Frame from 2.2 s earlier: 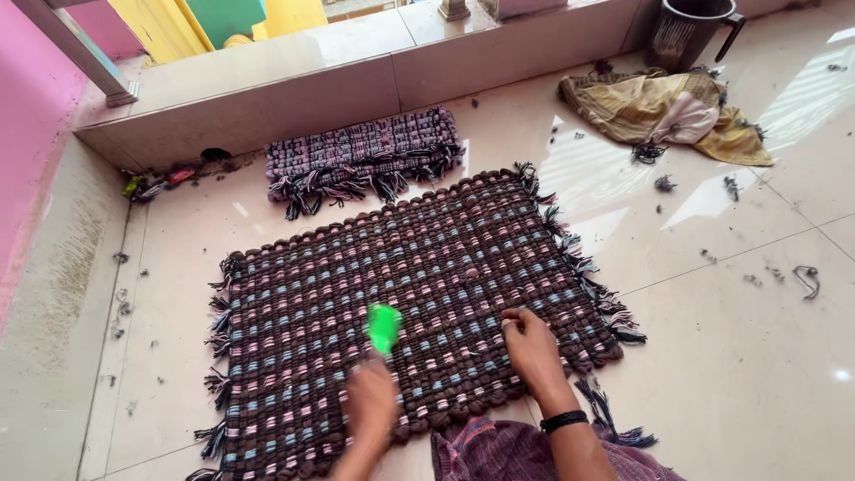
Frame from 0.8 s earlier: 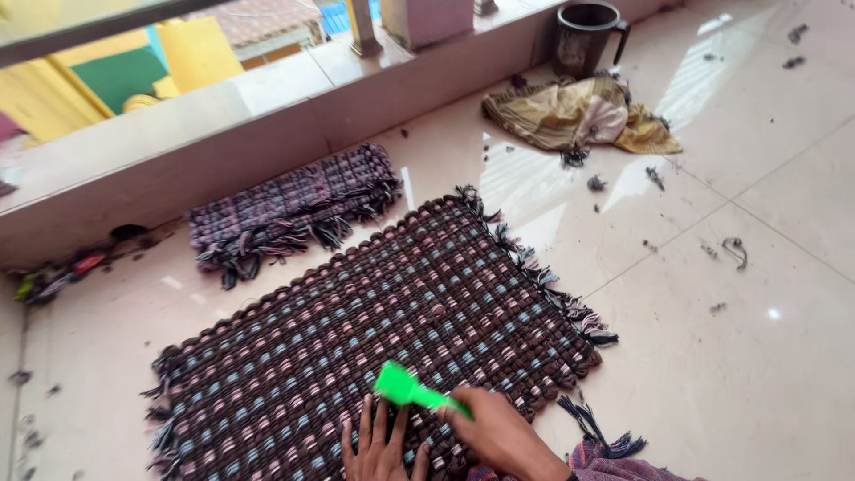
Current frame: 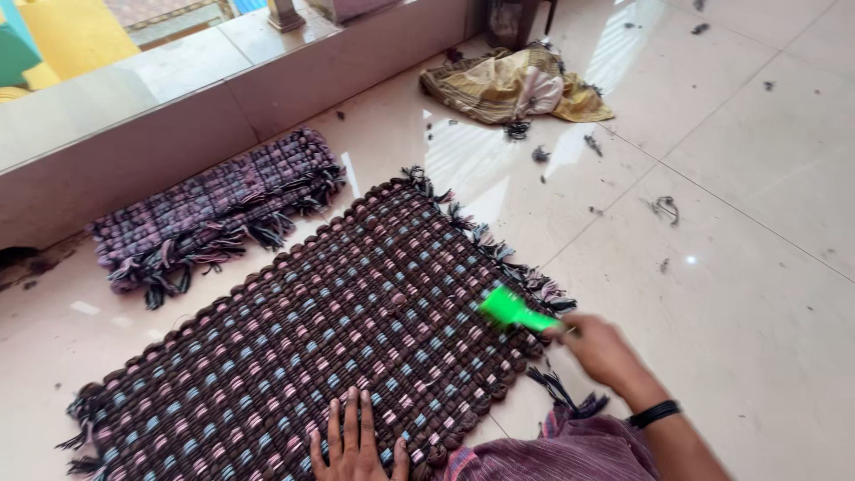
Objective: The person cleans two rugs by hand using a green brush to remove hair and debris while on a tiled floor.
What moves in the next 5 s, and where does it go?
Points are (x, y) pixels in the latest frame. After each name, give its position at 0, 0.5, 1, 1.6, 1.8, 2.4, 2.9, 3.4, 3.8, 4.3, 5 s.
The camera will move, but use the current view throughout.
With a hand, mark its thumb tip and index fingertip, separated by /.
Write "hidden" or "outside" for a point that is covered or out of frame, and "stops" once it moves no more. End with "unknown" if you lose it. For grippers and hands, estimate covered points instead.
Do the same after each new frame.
green plastic hand brush: (524, 317) (563, 314) (469, 403) (521, 291) (417, 381) (390, 333) (354, 359) (357, 317) (351, 299) (325, 281) (439, 206)
left hand: (397, 436)/(362, 395) (397, 434)/(363, 395) (401, 440)/(366, 396) (404, 442)/(368, 394) (404, 440)/(364, 394) (404, 436)/(364, 395) (409, 426)/(380, 393) (375, 404)/(334, 360) (382, 401)/(341, 362) (384, 393)/(345, 360) (373, 396)/(354, 368)
right hand: (552, 338)/(556, 344) (589, 352)/(588, 359) (543, 399)/(526, 396) (531, 325)/(525, 327) (473, 373)/(466, 370) (423, 334)/(426, 341) (395, 341)/(396, 334) (399, 316)/(405, 329) (386, 293)/(392, 301) (350, 293)/(356, 299) (445, 218)/(448, 229)

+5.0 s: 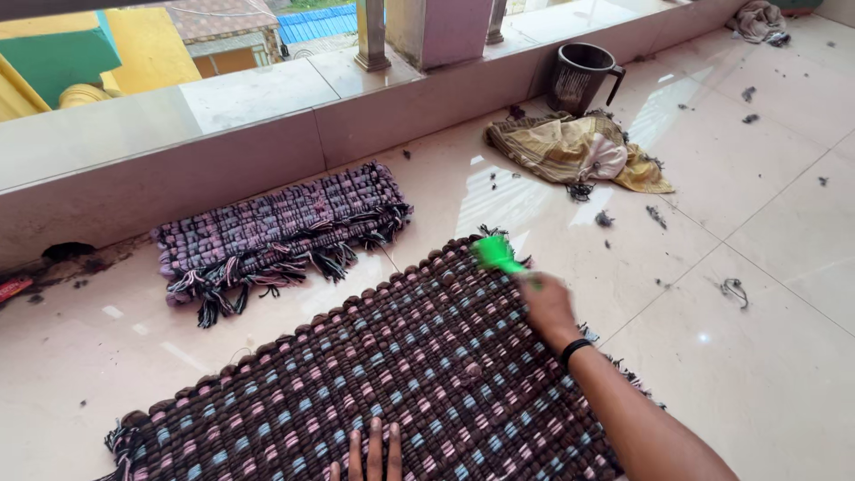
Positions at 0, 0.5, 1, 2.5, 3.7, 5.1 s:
green plastic hand brush: (508, 266) (503, 280) (465, 354) (465, 443) (640, 360) (664, 447)
left hand: (412, 466)/(395, 431) (418, 474)/(393, 430) (423, 473)/(385, 424) outside/(394, 427) outside/(408, 461) outside/(417, 475)
right hand: (514, 280)/(513, 291) (513, 295)/(517, 313) (512, 358)/(507, 357) (519, 438)/(513, 444) (630, 388)/(618, 383) (700, 467)/(695, 475)

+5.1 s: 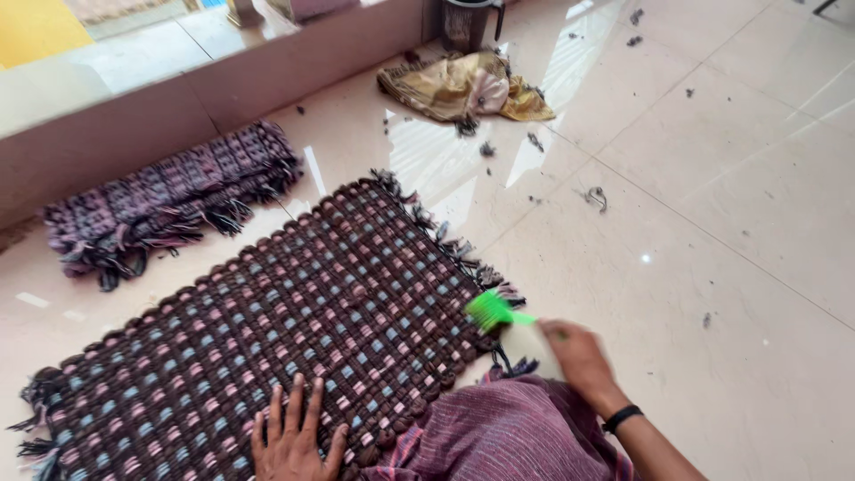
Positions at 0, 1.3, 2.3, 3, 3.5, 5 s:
green plastic hand brush: (512, 318) (385, 348) outside (226, 360) (192, 324) (175, 290)
left hand: (343, 427)/(318, 380) outside outside (146, 477)/(130, 435) (214, 460)/(189, 418) outside/(107, 461)
right hand: (533, 326)/(538, 335) (387, 398)/(398, 372) outside (263, 390)/(248, 381) (215, 344)/(209, 342) (174, 305)/(185, 286)

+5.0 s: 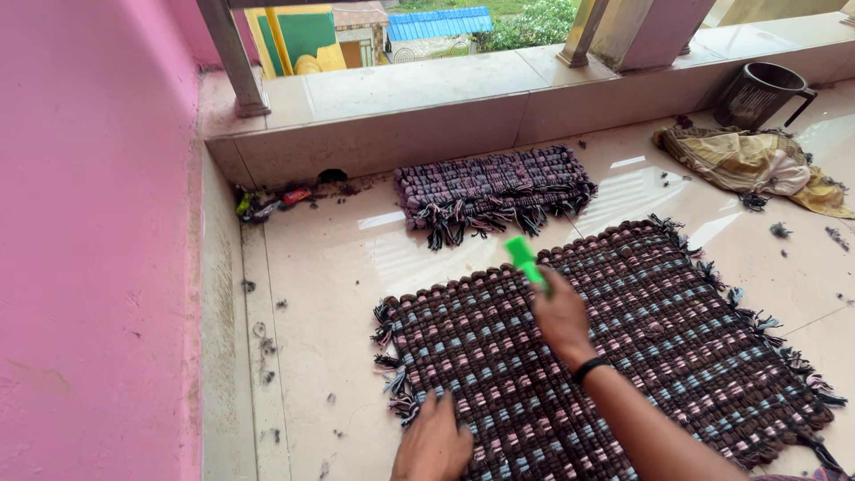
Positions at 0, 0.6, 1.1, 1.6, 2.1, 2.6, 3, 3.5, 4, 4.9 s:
green plastic hand brush: (530, 270) (507, 287) (536, 287) (506, 316) (509, 338) (471, 430) (455, 436) (476, 427) (505, 421) (556, 396)
left hand: (460, 428)/(438, 391) (420, 420)/(400, 382) (426, 412)/(405, 375) (402, 398)/(388, 366) (405, 401)/(400, 369) (409, 407)/(400, 368) (432, 411)/(427, 394) (424, 420)/(423, 409) (425, 427)/(433, 407) (428, 427)/(433, 385)
right hand: (533, 283)/(532, 269) (502, 313)/(495, 297) (533, 309)/(526, 301) (527, 344)/(517, 322) (533, 364)/(521, 344) (520, 383)/(508, 379) (494, 453)/(477, 422) (511, 454)/(491, 436) (537, 451)/(524, 437) (561, 429)/(556, 405)

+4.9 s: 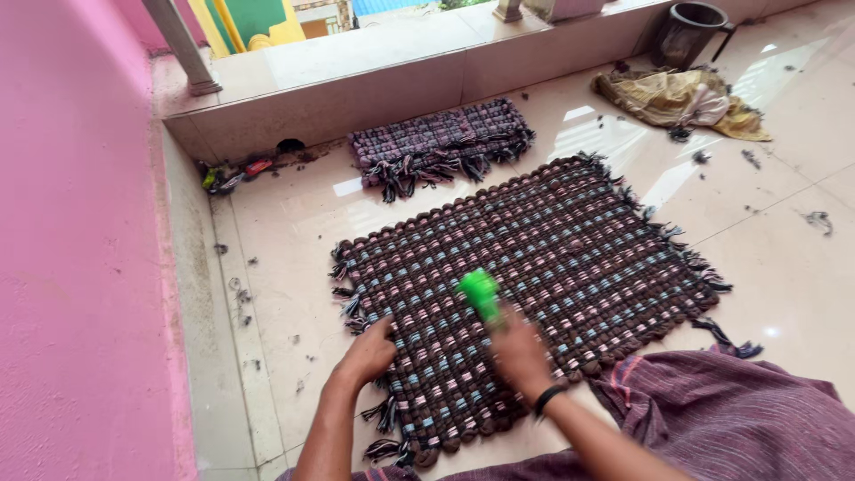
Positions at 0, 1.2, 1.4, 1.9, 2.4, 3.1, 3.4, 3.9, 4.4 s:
green plastic hand brush: (486, 306) (506, 315) (410, 418) (453, 374) (430, 413) (456, 392) (498, 344) (511, 344) (542, 357)
left hand: (383, 345)/(389, 315) (387, 354)/(398, 337) (387, 350)/(399, 333) (393, 363)/(404, 349) (399, 369)/(409, 351) (395, 367)/(409, 353) (397, 373)/(412, 364) (399, 378)/(416, 366) (401, 374)/(422, 365)
right hand: (490, 329)/(488, 314) (513, 339)/(509, 323) (447, 434)/(426, 406) (491, 399)/(465, 365) (465, 422)/(442, 398) (470, 425)/(459, 401) (511, 383)/(507, 364) (513, 387)/(505, 367) (541, 398)/(539, 373)

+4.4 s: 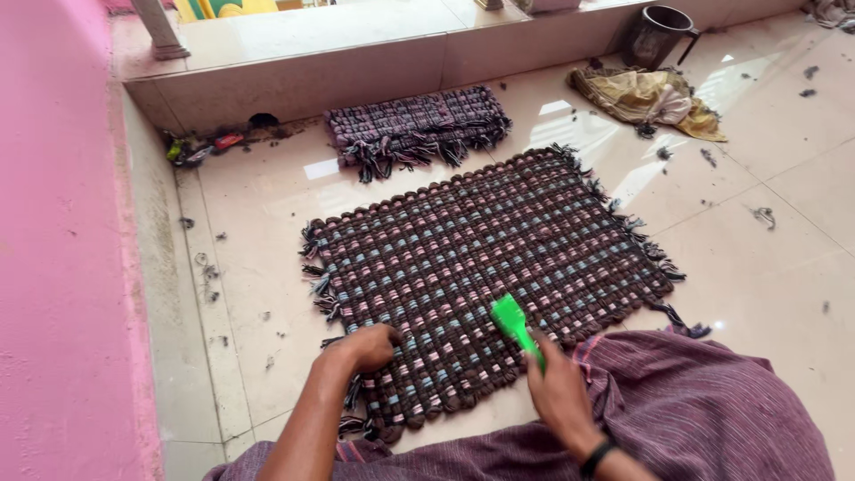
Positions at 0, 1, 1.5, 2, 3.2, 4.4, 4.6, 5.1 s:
green plastic hand brush: (520, 333) (431, 400) (428, 422) (444, 420) (481, 383) (510, 325) (455, 308) (496, 355)
left hand: (380, 351)/(401, 343) (379, 350)/(400, 341) (378, 349)/(403, 337) (386, 343)/(404, 333) (425, 384)/(422, 314) (520, 349)/(517, 348) (466, 325)/(457, 335) (498, 378)/(488, 388)
right hand: (517, 372)/(516, 348) (456, 409)/(445, 377) (457, 418)/(446, 387) (472, 428)/(457, 405) (508, 387)/(492, 372) (540, 365)/(539, 350) (567, 340)/(568, 317) (570, 340)/(570, 318)

